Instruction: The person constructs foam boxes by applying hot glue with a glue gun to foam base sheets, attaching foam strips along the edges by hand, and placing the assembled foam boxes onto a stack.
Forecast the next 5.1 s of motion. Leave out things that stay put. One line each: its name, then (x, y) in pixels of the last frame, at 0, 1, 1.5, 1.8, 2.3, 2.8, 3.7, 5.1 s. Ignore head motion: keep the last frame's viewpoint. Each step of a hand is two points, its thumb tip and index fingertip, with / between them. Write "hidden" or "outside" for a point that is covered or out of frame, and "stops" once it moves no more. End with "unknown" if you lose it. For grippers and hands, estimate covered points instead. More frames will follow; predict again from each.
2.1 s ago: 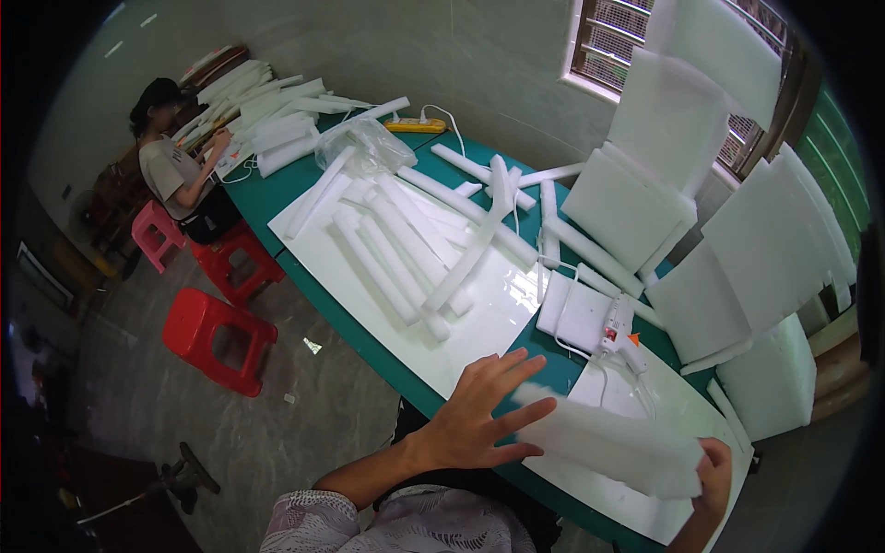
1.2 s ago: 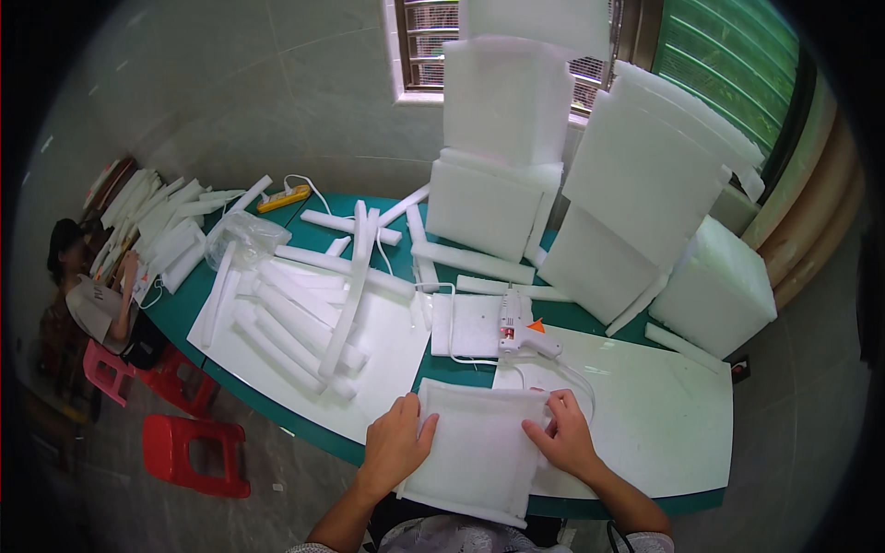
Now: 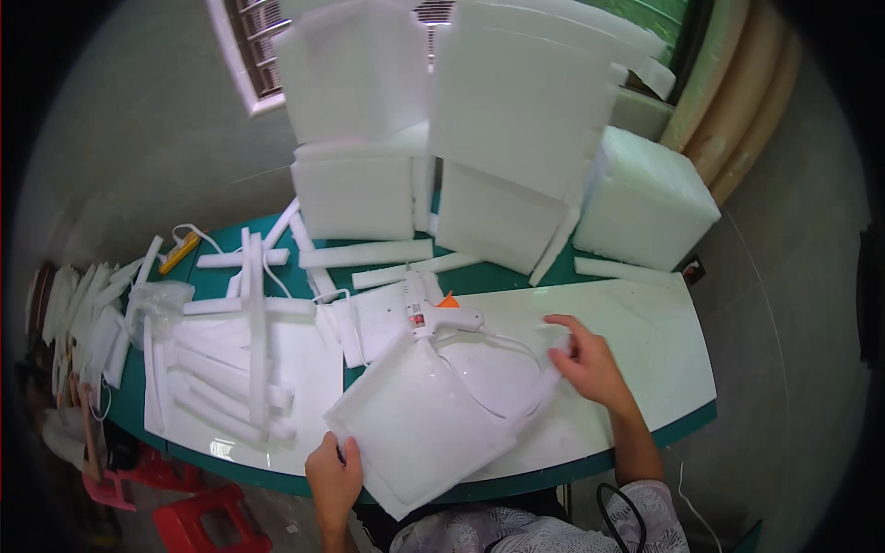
square white foam sheet: (419, 426) (456, 468) (446, 475) (447, 474) (442, 474) (453, 473) (447, 464) (479, 388)
thick white foam strip: (365, 473) (469, 524) (456, 526) (457, 526) (448, 526) (455, 532) (453, 529) (347, 467)
thin white foam strip: (542, 390) hidden hidden hidden hidden (561, 396) stops
left hand: (350, 439)/(342, 451) (397, 444)/(388, 442) (202, 498)/(193, 448) (198, 508)/(187, 460) (323, 462)/(294, 433) (394, 450)/(381, 436) (381, 446)/(370, 434) (331, 444)/(315, 429)
right hand: (558, 352)/(553, 319) (418, 416)/(417, 403) (421, 413)/(421, 405) (421, 414)/(422, 406) (418, 419)/(415, 407) (406, 423)/(412, 415) (546, 352)/(559, 305) (548, 376)/(555, 372)

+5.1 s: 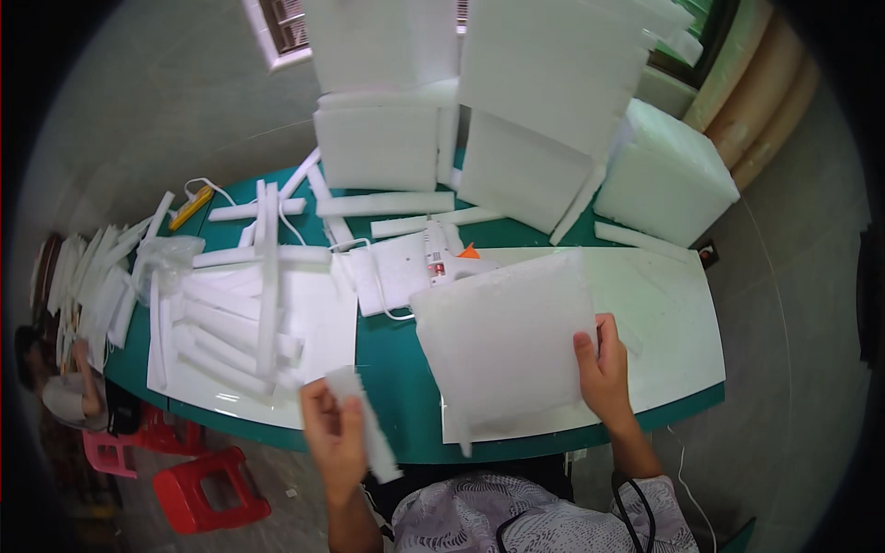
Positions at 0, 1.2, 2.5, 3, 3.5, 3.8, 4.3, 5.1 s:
square white foam sheet: (505, 343) (460, 377) (433, 373) (442, 382) stops
thick white foam strip: (364, 422) (386, 403) (356, 446) (366, 447) (359, 434) (352, 407) (548, 299) (599, 318)
thin white foam strip: (589, 354) (589, 354) (589, 354) (589, 354) (617, 360) (624, 359) (640, 348) hidden
thin white foam strip: hidden (617, 324) (617, 324) (602, 312) (594, 309) (594, 314) (593, 309) hidden
left hand: (348, 397)/(331, 380) (379, 362)/(354, 341) (332, 407)/(319, 389) (356, 410)/(344, 390) (346, 396)/(334, 373) (346, 361)/(331, 330) (574, 257)/(558, 236) (461, 281)/(460, 273)
right hand: (576, 333)/(582, 331) (515, 390)/(528, 377) (499, 377)/(501, 341) (594, 322)/(612, 291) (588, 315)/(604, 273) (584, 320)/(599, 277) (592, 293)/(610, 260) (584, 305)/(612, 264)

